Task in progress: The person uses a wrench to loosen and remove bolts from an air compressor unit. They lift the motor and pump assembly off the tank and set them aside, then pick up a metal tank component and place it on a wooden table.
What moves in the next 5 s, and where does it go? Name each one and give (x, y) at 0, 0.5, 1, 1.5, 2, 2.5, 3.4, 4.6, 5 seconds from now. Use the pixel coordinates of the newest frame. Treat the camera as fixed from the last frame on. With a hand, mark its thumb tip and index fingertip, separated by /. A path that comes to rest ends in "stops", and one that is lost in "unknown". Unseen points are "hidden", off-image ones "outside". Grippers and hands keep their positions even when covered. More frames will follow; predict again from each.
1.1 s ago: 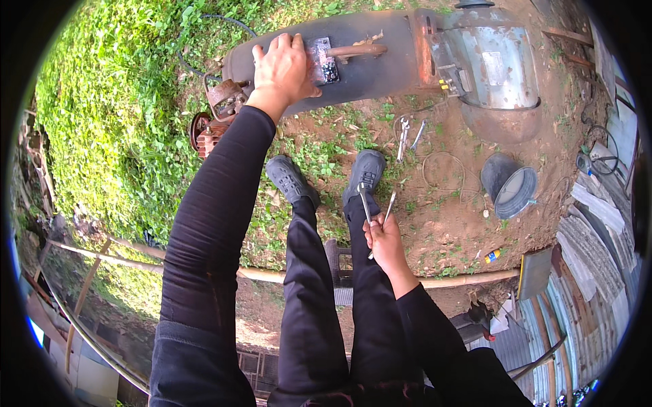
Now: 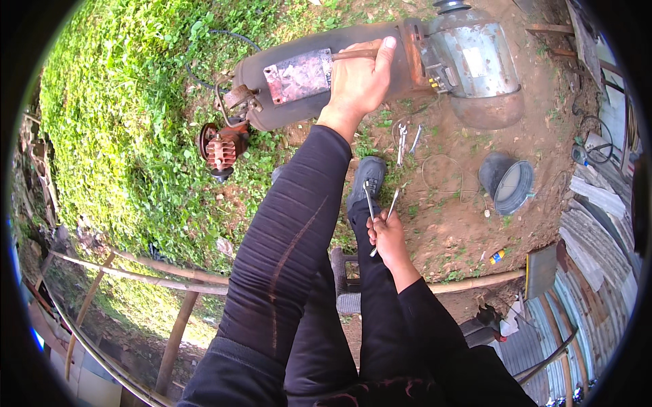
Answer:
pair of silver wrenches: (380, 215) (383, 219) (354, 258) (353, 251) (455, 223) (507, 90) (493, 51) (517, 80) (488, 217)
left hand: (390, 41)/(385, 58) (346, 155)/(331, 141) (345, 253)/(357, 250) (361, 247)/(367, 251) (486, 148)/(443, 127) (463, 114)/(429, 101) (431, 90)/(424, 88) (435, 112)/(427, 110) (496, 212)/(503, 220)
right hand: (374, 219)/(380, 218) (373, 229)/(380, 228) (356, 281)/(363, 264) (357, 278)/(362, 264) (448, 226)/(446, 233) (503, 97)/(494, 104) (487, 56)/(484, 73) (513, 75)/(504, 83) (497, 238)/(495, 227)

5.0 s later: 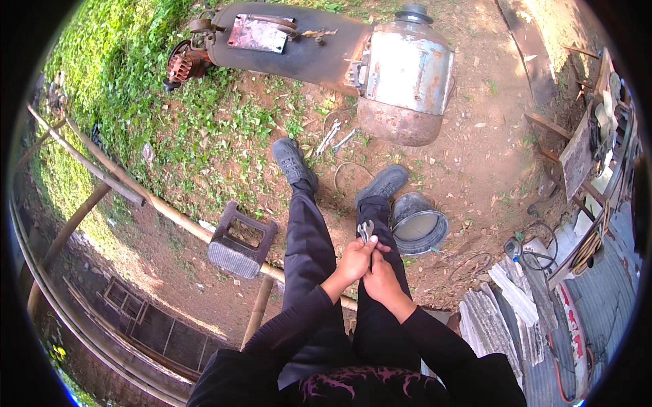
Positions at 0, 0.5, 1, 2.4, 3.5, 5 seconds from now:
pair of silver wrenches: (366, 236) (349, 253) (445, 294) (603, 99) (604, 92) (423, 212)
long screwdriver: hidden hidden (608, 87) (608, 87) (608, 83) (411, 198)
left hand: (375, 235)/(380, 247) (344, 227)/(357, 244) (340, 163)/(326, 208) (454, 222)/(437, 214) (488, 245)/(477, 273) (418, 275)/(419, 261)
right hand: (364, 260)/(369, 250) (351, 270)/(353, 262) (452, 288)/(447, 281) (604, 102)/(607, 107) (601, 91)/(604, 93) (428, 224)/(430, 213)

